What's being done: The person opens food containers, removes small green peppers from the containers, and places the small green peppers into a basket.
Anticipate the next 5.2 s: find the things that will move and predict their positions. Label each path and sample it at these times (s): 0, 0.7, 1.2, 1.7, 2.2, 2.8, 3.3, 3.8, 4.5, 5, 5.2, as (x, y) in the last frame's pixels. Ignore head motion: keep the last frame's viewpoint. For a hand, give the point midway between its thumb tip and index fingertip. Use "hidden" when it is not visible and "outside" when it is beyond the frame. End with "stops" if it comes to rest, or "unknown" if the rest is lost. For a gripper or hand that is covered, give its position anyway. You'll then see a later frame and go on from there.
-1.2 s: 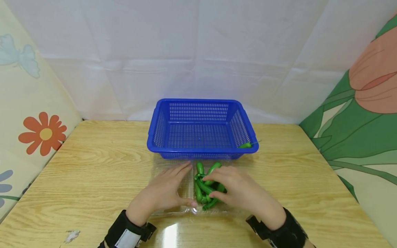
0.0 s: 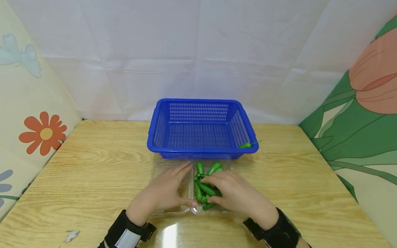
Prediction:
small green pepper: (209, 189) (209, 190) (210, 183) (212, 176) (218, 166) (223, 154) (228, 149) (233, 146) (236, 145) stops
right hand: (213, 193) (213, 193) (218, 187) (223, 179) (230, 168) (238, 157) (243, 150) (246, 148) (249, 147) stops

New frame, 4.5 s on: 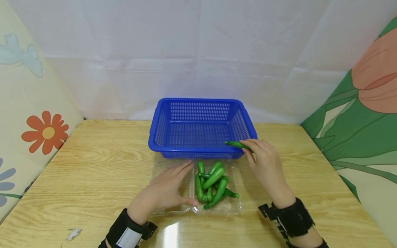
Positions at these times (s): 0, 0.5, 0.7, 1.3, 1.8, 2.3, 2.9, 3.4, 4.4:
small green pepper: (238, 145) (239, 145) (239, 145) (230, 138) stops
right hand: (251, 146) (251, 147) (251, 146) (252, 146) (247, 149) (234, 159) (225, 175) (223, 181) (220, 189)

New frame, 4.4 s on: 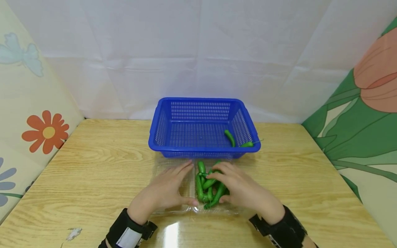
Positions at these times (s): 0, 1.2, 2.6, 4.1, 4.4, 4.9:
pair of small green peppers: (216, 188) (217, 188) (223, 192) (227, 178) (224, 173) (226, 162)
right hand: (221, 189) (222, 190) (230, 197) (233, 181) (232, 173) (237, 163)

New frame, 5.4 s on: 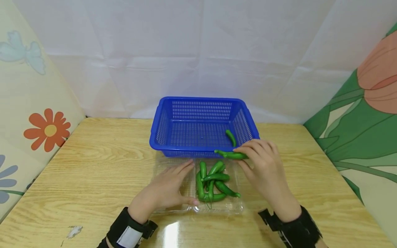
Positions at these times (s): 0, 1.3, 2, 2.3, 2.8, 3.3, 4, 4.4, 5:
pair of small green peppers: (233, 155) (239, 148) (240, 146) (243, 146) (244, 146) (240, 145) (226, 134) stops
right hand: (244, 156) (249, 149) (249, 147) (249, 146) (249, 145) (249, 143) (248, 143) (246, 146) (238, 154)

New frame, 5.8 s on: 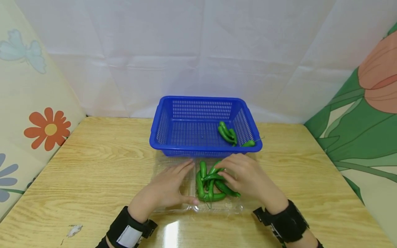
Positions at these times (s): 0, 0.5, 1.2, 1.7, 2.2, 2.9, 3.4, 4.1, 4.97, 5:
small green pepper: (216, 177) (216, 177) (216, 176) (217, 176) (217, 176) (216, 174) (216, 173) (215, 170) stops

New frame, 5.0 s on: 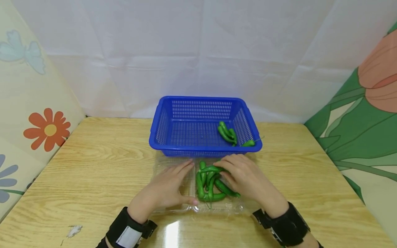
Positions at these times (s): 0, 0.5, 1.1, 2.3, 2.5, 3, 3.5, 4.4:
small green pepper: (214, 169) (213, 165) (215, 160) (231, 147) (234, 145) (244, 142) (249, 144) hidden
right hand: (227, 169) (226, 167) (228, 161) (243, 147) (246, 146) (256, 143) stops

